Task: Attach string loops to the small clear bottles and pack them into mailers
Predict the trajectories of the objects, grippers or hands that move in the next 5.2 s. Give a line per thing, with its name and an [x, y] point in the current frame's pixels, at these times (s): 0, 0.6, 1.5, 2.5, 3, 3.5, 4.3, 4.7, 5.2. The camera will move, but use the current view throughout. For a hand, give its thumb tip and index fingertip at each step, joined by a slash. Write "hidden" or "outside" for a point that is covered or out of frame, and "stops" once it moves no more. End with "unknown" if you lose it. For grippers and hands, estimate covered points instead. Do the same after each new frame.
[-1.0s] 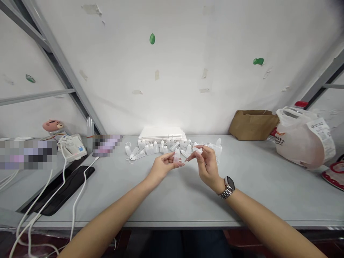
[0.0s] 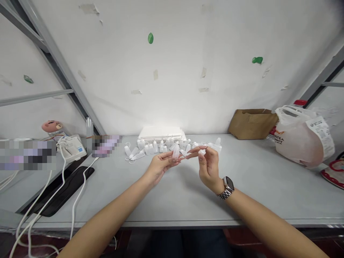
small clear bottle: [176, 151] [176, 151] [172, 149] [175, 150] [176, 153] [176, 152] [172, 153] [173, 157] [179, 158]
white cap with string loop: [202, 153] [199, 156] [222, 156] [237, 178] [194, 138] [196, 144] [192, 147] [188, 152] [189, 146]
left hand: [178, 158]/[179, 153] [176, 157]/[179, 154] [172, 153]/[175, 151] [175, 155]/[177, 153] [178, 159]/[179, 153] [178, 157]/[175, 151] [177, 157]/[172, 151] [176, 157]/[173, 154] [182, 160]/[182, 156]
right hand: [201, 156]/[199, 149] [197, 160]/[196, 151] [219, 157]/[216, 151] [244, 176]/[234, 181] [194, 139]/[192, 137] [196, 142]/[194, 143] [192, 147]/[190, 146] [187, 153]/[186, 151] [188, 147]/[187, 147]

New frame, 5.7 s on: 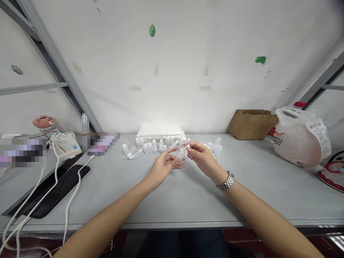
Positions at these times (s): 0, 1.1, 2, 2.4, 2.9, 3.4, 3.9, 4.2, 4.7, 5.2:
small clear bottle: [180, 155] [178, 156] [182, 165] [179, 162] [177, 161] [171, 161] [170, 159] [172, 158] [173, 158] [175, 161]
left hand: [181, 159]/[181, 148] [179, 157]/[180, 152] [185, 164]/[189, 162] [181, 159]/[185, 160] [180, 156]/[183, 164] [175, 153]/[174, 164] [172, 150]/[176, 161] [177, 154]/[176, 162] [180, 158]/[177, 163] [180, 159]/[177, 166]

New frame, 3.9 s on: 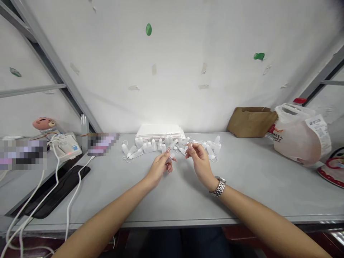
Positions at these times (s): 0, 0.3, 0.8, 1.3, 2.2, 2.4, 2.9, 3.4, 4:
small clear bottle: [169, 158] [171, 157] [172, 157] [174, 160] [175, 159] [177, 160] [176, 158] [177, 163] [176, 158]
white cap with string loop: [190, 145] [190, 146] [190, 146] [190, 146] [188, 147] [184, 150] [182, 155] stops
left hand: [170, 149]/[175, 160] [176, 153]/[175, 161] [179, 157]/[177, 161] [179, 158]/[176, 165] [180, 160]/[183, 161] [181, 162]/[182, 155] [179, 160]/[181, 149] [179, 158]/[184, 165] [177, 162]/[181, 150]
right hand: [191, 146]/[188, 147] [191, 146]/[188, 148] [191, 146]/[188, 147] [191, 146]/[189, 147] [188, 148]/[186, 147] [184, 150]/[182, 148] [183, 157]/[180, 154] [185, 157]/[181, 156] [182, 155]/[183, 158]

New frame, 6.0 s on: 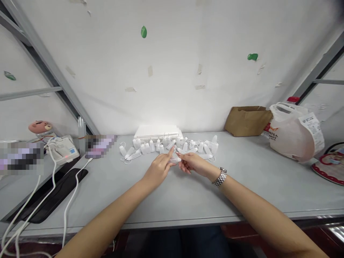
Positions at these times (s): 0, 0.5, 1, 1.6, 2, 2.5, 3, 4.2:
white cap with string loop: [178, 159] [177, 159] [177, 153] [176, 152] [176, 153] [177, 154] [177, 155] [176, 157]
left hand: [172, 163]/[176, 148] [173, 163]/[175, 146] [176, 157]/[167, 140] [175, 155]/[168, 142] [176, 155]/[170, 144] [176, 158]/[171, 145] [175, 158]/[171, 145] [176, 162]/[172, 148]
right hand: [176, 152]/[182, 167] [176, 154]/[183, 165] [181, 150]/[178, 150] [186, 145]/[185, 146] [188, 142]/[185, 148] [184, 145]/[183, 153] [183, 146]/[182, 153] [181, 149]/[183, 158]

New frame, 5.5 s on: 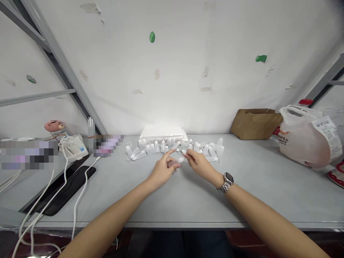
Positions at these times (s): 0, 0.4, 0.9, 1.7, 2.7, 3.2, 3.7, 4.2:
small clear bottle: [177, 162] [177, 162] [176, 162] [179, 148] [205, 149] [220, 149] [220, 146] [221, 151]
white cap with string loop: [181, 160] [182, 161] [180, 160] [182, 143] [207, 144] [222, 143] [223, 140] [222, 146]
left hand: [179, 164]/[177, 150] [180, 166]/[178, 151] [179, 164]/[178, 150] [177, 161]/[177, 157] stops
right hand: [185, 154]/[191, 161] [185, 155]/[190, 163] [184, 154]/[189, 163] [185, 140]/[188, 143] [206, 137]/[205, 135] [221, 130]/[219, 130] [226, 130]/[223, 130] [221, 139]/[223, 138]

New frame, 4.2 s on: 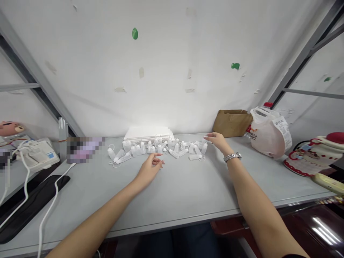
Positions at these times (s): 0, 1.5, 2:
left hand: [164, 160]/[163, 156] [166, 158]/[168, 155] [158, 151]/[161, 152]
right hand: [205, 138]/[207, 137] [164, 164]/[162, 164] [173, 154]/[170, 150]

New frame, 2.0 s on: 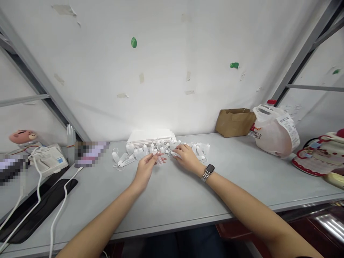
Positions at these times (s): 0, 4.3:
small clear bottle: [159, 158] [174, 164]

